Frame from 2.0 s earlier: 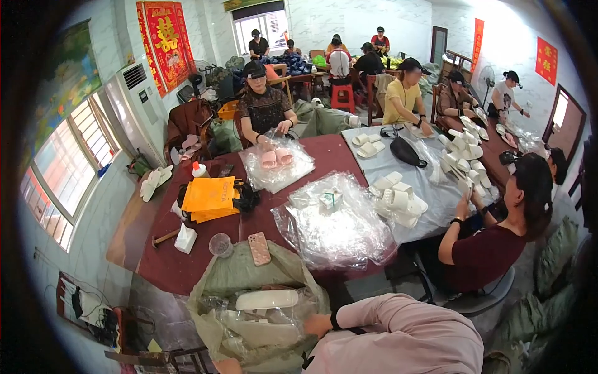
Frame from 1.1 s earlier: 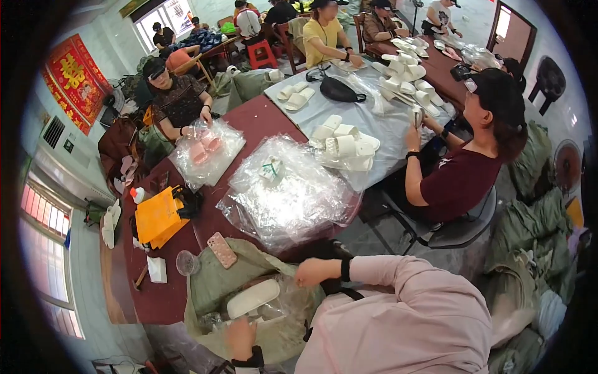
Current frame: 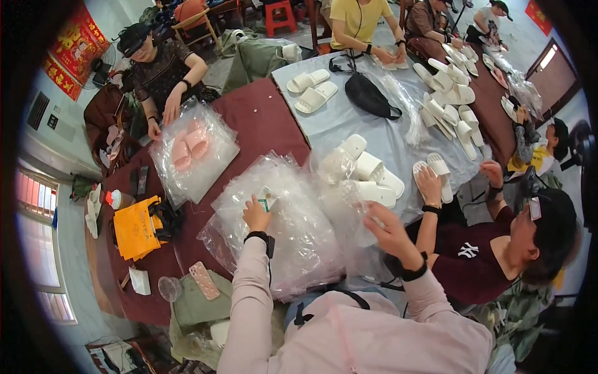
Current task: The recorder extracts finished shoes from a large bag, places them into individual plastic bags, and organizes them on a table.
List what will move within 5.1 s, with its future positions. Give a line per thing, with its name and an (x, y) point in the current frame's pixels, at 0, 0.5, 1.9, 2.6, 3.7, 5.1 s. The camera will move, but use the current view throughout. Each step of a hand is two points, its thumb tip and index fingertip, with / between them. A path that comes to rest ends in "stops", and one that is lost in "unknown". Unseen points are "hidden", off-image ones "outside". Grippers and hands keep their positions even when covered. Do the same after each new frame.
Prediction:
small white and green box: (263, 202) (257, 199) (263, 206) (214, 253) (217, 209) (217, 209)
pair of white slippers: (370, 194) (370, 194) (370, 194) (370, 194) (349, 187) (314, 246)
left hand: (271, 213)/(253, 195) (265, 210)/(253, 204) (270, 217)/(252, 211) (228, 262)/(207, 255) (307, 303)/(311, 280) (264, 236)/(268, 221)
right hand: (366, 219)/(361, 214) (342, 207)/(337, 208) (338, 235)/(346, 234) (292, 251)/(299, 243) (339, 191)/(350, 173) (318, 229)/(315, 240)

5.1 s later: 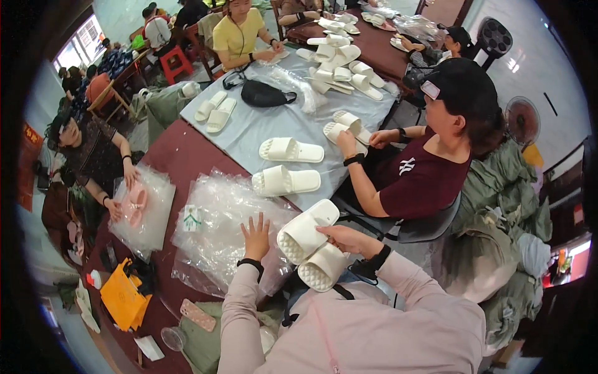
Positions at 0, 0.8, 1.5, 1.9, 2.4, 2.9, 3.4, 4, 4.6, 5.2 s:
pair of white slippers: (315, 245) (334, 232) (345, 214) (330, 214) (317, 202) (304, 201) (292, 208) (286, 206) (277, 206) (272, 213)
clear plastic bag: (234, 234) (257, 225) (261, 220) (260, 216) (264, 209) (259, 199) (249, 208) (253, 204) (253, 213) (256, 221)
left hand: (264, 236)/(269, 221) (299, 218)/(297, 213) (309, 220)/(310, 204) (303, 212)/(301, 189) (317, 218)/(316, 196) (284, 233)/(267, 222) (278, 231)/(258, 217) (265, 240)/(234, 235) (268, 235)/(281, 229) (278, 230)/(280, 223)
right hand: (319, 229)/(315, 239) (323, 235)/(335, 245) (348, 209)/(339, 212) (335, 210)/(324, 220) (327, 195)/(304, 199) (311, 196)/(299, 193) (300, 198)/(288, 198) (292, 201)/(284, 200) (276, 203)/(265, 205) (284, 199)/(274, 192)

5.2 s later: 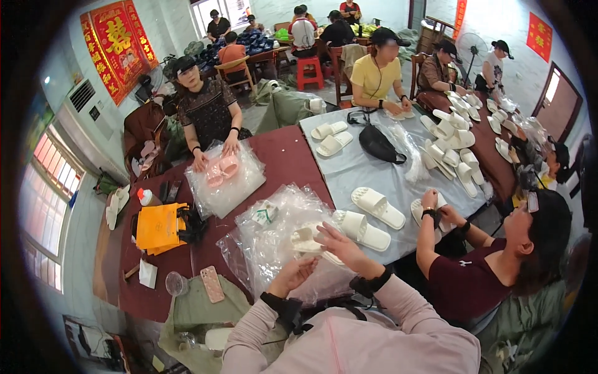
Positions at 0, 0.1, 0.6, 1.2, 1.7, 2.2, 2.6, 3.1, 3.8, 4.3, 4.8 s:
pair of white slippers: (316, 241) (313, 239) (297, 241) (255, 250) (208, 331) (216, 341) (223, 343) (223, 340) (211, 335) stops
clear plastic bag: (297, 241) (297, 242) (292, 247) (269, 262) (215, 333) (221, 345) (227, 348) (220, 342) (209, 338) stops
large green woven sack: (206, 325) (206, 325) (206, 325) (217, 335) (221, 341) (225, 339) (224, 338) (210, 313) stops
left hand: (311, 258)/(315, 253) (305, 252)/(310, 246) (315, 267)/(314, 243) (253, 340)/(235, 333) (265, 368)/(249, 358) outside outside (251, 333)/(242, 331) (297, 284)/(292, 267) (297, 287)/(297, 271) (300, 285)/(302, 268)
right hand: (330, 234)/(323, 224) (327, 248)/(323, 230) (332, 255)/(324, 236) (312, 269)/(308, 256) (229, 333)/(221, 328) (244, 342)/(242, 338) (259, 340)/(255, 335) (310, 266)/(311, 251) (315, 280)/(312, 263) (316, 278)/(319, 262) (317, 275)/(323, 260)

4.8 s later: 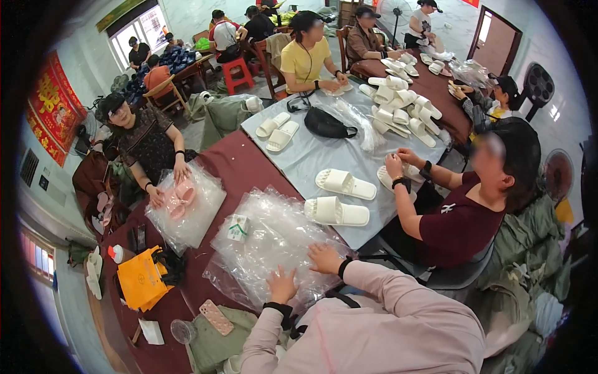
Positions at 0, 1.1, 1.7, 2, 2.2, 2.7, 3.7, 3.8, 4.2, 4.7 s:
pair of white slippers: (341, 198) (336, 202) (335, 205) (341, 208) (337, 208) (333, 212) (318, 240) (317, 239) (332, 251) (350, 235)
left hand: (298, 285)/(293, 268) (308, 279)/(301, 259) (309, 280)/(302, 260) (309, 276)/(301, 257) (303, 271)/(291, 255) (303, 268)/(296, 247) (302, 291)/(298, 277) (304, 288)/(297, 272) (295, 279)/(296, 267) (292, 237)/(293, 232)
right hand: (311, 270)/(310, 253) (327, 206)/(335, 200) (326, 213)/(329, 204) (337, 209)/(336, 206) (343, 208)/(340, 205) (353, 200)/(343, 202) (321, 231)/(315, 236) (324, 229)/(320, 235) (334, 236)/(335, 238) (355, 224)/(355, 225)

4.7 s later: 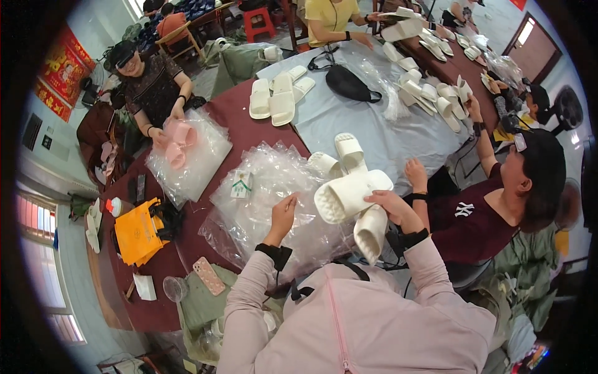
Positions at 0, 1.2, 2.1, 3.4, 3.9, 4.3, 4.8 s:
pair of white slippers: (359, 210) (327, 202) (313, 204) (297, 209) (294, 209) (296, 213) (304, 201)
clear plastic bag: (278, 206) (274, 207) (275, 198) (273, 203) (270, 202) (271, 204) (267, 201)
left hand: (296, 201)/(298, 195) (291, 206)/(285, 194) (304, 217)/(301, 201) (274, 228)/(263, 226) (265, 228)/(262, 220) (273, 241)/(271, 235) (281, 233)/(278, 233)
right hand: (366, 199)/(365, 199) (328, 191)/(322, 199) (305, 197)/(298, 206) (293, 209)/(293, 212) (292, 208)/(292, 211) (295, 207)/(296, 210) (300, 194)/(305, 195)

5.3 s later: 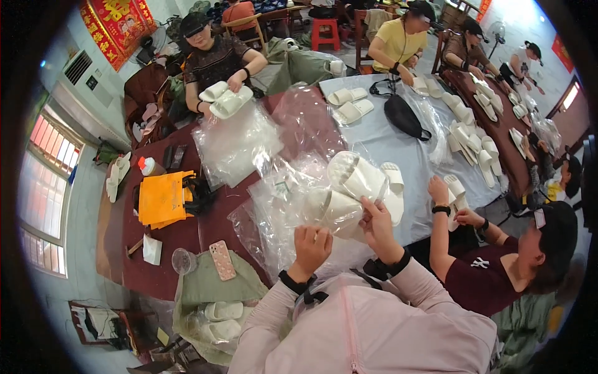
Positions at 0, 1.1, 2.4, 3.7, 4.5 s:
pair of white slippers: (347, 196) (346, 209) (341, 203) (338, 201) (328, 197)
clear plastic bag: (308, 172) (319, 183) (305, 198) (290, 206) (290, 197)
left hand: (328, 233)/(329, 232) (301, 220)/(303, 217) (306, 225)/(305, 224) (310, 235)/(310, 232) (327, 244)/(322, 231)
right hand: (366, 199)/(368, 203) (368, 205)/(358, 209) (362, 202)/(355, 205) (350, 193)/(346, 197) (347, 198)/(344, 198)

